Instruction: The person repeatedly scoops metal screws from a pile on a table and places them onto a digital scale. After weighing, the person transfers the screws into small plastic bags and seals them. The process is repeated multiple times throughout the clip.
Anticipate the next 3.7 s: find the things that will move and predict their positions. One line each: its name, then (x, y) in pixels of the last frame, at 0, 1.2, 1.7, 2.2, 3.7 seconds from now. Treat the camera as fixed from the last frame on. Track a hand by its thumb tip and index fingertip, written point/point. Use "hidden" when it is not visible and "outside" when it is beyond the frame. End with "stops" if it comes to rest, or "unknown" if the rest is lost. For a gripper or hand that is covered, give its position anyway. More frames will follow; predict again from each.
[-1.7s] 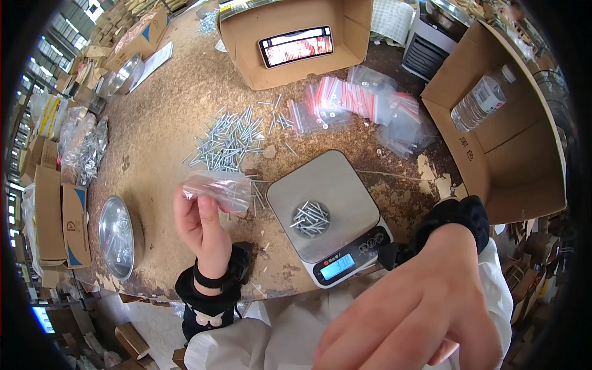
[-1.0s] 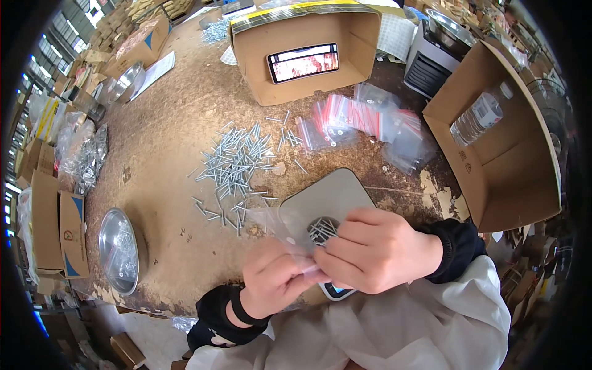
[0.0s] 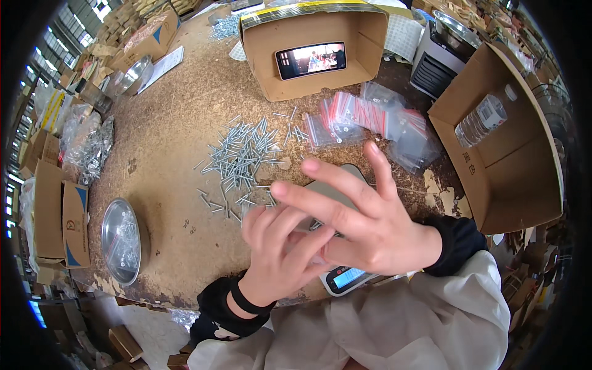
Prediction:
small clear zip bag: hidden (260, 222) (267, 235) (265, 220) (342, 235)
small translucent plastic cup: (326, 228) (326, 228) (326, 228) (326, 228) (384, 199)
bunch of silver screws: (325, 228) (325, 228) (325, 228) (325, 228) (342, 235)
left hand: (330, 247)/(325, 223) (282, 208)/(267, 210) (293, 221)/(281, 222) (289, 210)/(276, 208) (364, 250)/(360, 220)

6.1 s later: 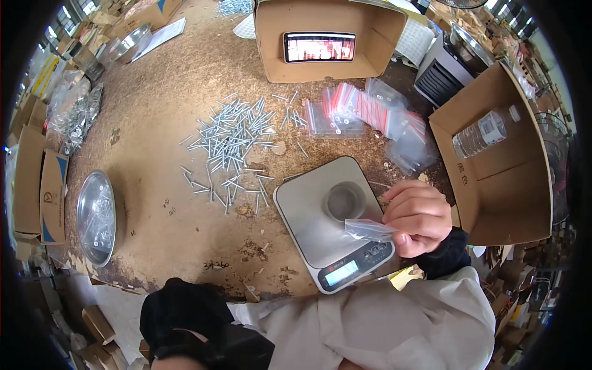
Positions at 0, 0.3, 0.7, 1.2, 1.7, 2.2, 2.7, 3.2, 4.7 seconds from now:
right hand: (388, 233)/(388, 226) (388, 231)/(390, 226) (388, 229)/(390, 228) (363, 285)/(359, 274) (360, 291)/(364, 285) (363, 297)/(366, 294) (363, 296)/(363, 289) (361, 298)/(362, 291) (360, 289)/(361, 282)

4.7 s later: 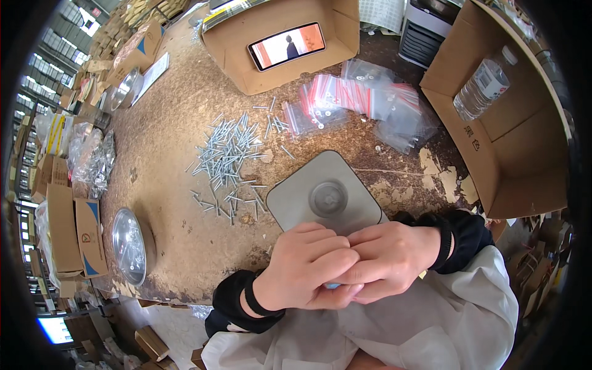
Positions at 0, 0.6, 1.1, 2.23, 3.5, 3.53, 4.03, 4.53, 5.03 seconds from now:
small clear zip bag: hidden hidden (349, 280) (358, 270) (253, 275) (220, 272) (130, 237) (131, 249) (131, 249)
bunch of silver screws: hidden hidden hidden hidden (262, 264) (227, 264) (132, 237) hidden hidden
left hand: (358, 277)/(350, 265) (361, 282)/(347, 279) (364, 281)/(346, 270) (341, 305)/(333, 276) (208, 272)/(211, 263) (174, 264)/(178, 252) (134, 239)/(127, 239) (244, 165)/(224, 148) (236, 167)/(229, 158)
right hand: (349, 287)/(340, 280) (349, 291)/(351, 286) (351, 291)/(345, 283) (386, 281)/(392, 268) (364, 260)/(377, 252) (364, 255)/(379, 247) (347, 243)/(363, 237) (347, 221)/(357, 214) (349, 213)/(356, 203)

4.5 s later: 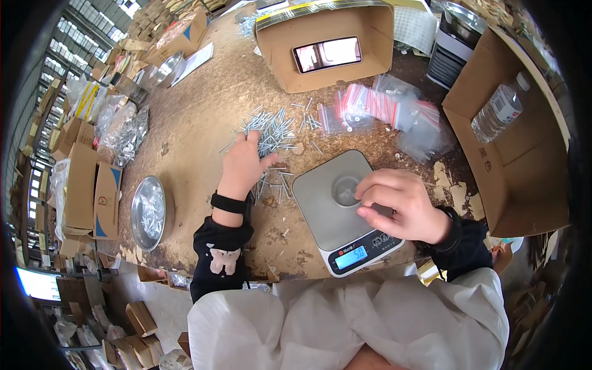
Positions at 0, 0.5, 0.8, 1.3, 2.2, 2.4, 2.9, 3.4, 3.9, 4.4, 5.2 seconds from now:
small pinch of silver screws: hidden hidden hidden hidden hidden hidden hidden (258, 152) (345, 190) (337, 186) (327, 184)
left hand: (274, 155)/(258, 136) (267, 156)/(262, 146) (265, 152)/(263, 146) (257, 147)/(261, 138) (342, 200)/(349, 170) (278, 174)/(264, 155) (265, 172)/(255, 168) (258, 158)/(251, 157) (346, 201)/(345, 185) (343, 199)/(340, 176) (331, 194)/(326, 181)
right hand: (362, 211)/(372, 205) (365, 204)/(373, 195) (366, 195)/(369, 182) (358, 214)/(346, 171) (353, 215)/(348, 176) (352, 215)/(348, 169) (353, 212)/(347, 174) (352, 210)/(346, 174) (358, 206)/(349, 172) (406, 142)/(412, 127) (414, 143)/(419, 140)

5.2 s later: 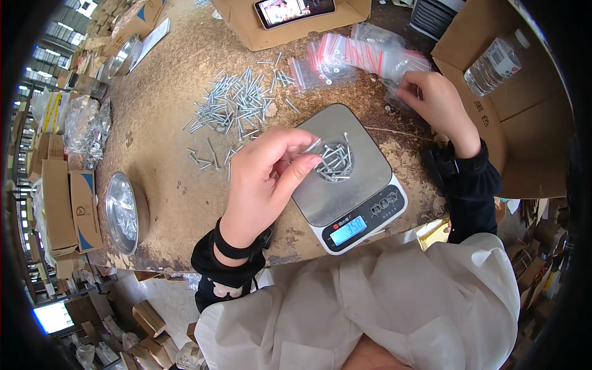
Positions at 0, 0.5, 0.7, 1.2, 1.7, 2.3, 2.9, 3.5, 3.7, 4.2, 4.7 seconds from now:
small translucent plastic cup: (334, 161) (334, 161) (334, 161) (334, 161) (334, 161) (334, 161) (334, 161) (334, 161) (334, 161) (338, 169) (358, 211)
small clear zip bag: hidden hidden hidden (401, 103) (392, 109) (353, 205) (359, 232) (327, 245) (280, 211) (286, 175) hidden
left hand: (316, 159)/(309, 144) (218, 115)/(193, 100) (223, 113)/(200, 99) (229, 119)/(211, 108) (288, 151)/(268, 111) (325, 209)/(310, 204) (350, 231)/(350, 234) (344, 281)/(367, 216) (324, 237)/(311, 194) (291, 172)/(294, 157) (365, 236)/(374, 201)
right hand: (404, 95)/(409, 91) (362, 146)/(360, 138) (361, 106)/(366, 101) (402, 94)/(414, 91) (395, 104)/(396, 105) (390, 183)/(376, 169) (366, 239)/(361, 229) (361, 247)/(350, 249) (363, 207)/(334, 141) (354, 191)/(318, 133) (355, 237)/(323, 176)

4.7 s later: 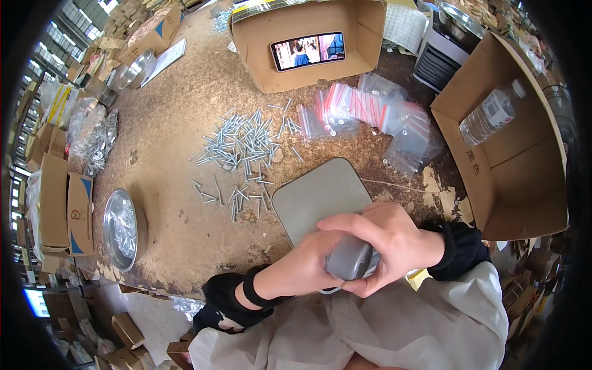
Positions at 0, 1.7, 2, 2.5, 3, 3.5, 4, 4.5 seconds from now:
small translucent plastic cup: (352, 258) (341, 196) stops
small clear zip bag: hidden (338, 242) (348, 245) (342, 245) (164, 213) (125, 234) stops
bunch of silver screws: hidden hidden (338, 227) (339, 233) (183, 217) hidden hidden hidden
bunch of silver screws: hidden hidden hidden hidden hidden hidden (249, 132) (239, 142)
left hand: (356, 278)/(366, 247) (344, 260)/(338, 240) (343, 258)/(340, 254) (333, 264)/(330, 259) (120, 223)/(127, 222) (177, 183)/(166, 170) (260, 152)/(245, 118) (239, 149)/(237, 136)
right hand: (347, 279)/(324, 227) (353, 255)/(359, 248) (351, 257)/(355, 246) (365, 258)/(371, 255) (363, 243)/(375, 240) (358, 237)/(369, 236) (351, 247)/(366, 241) (353, 237)/(368, 230)

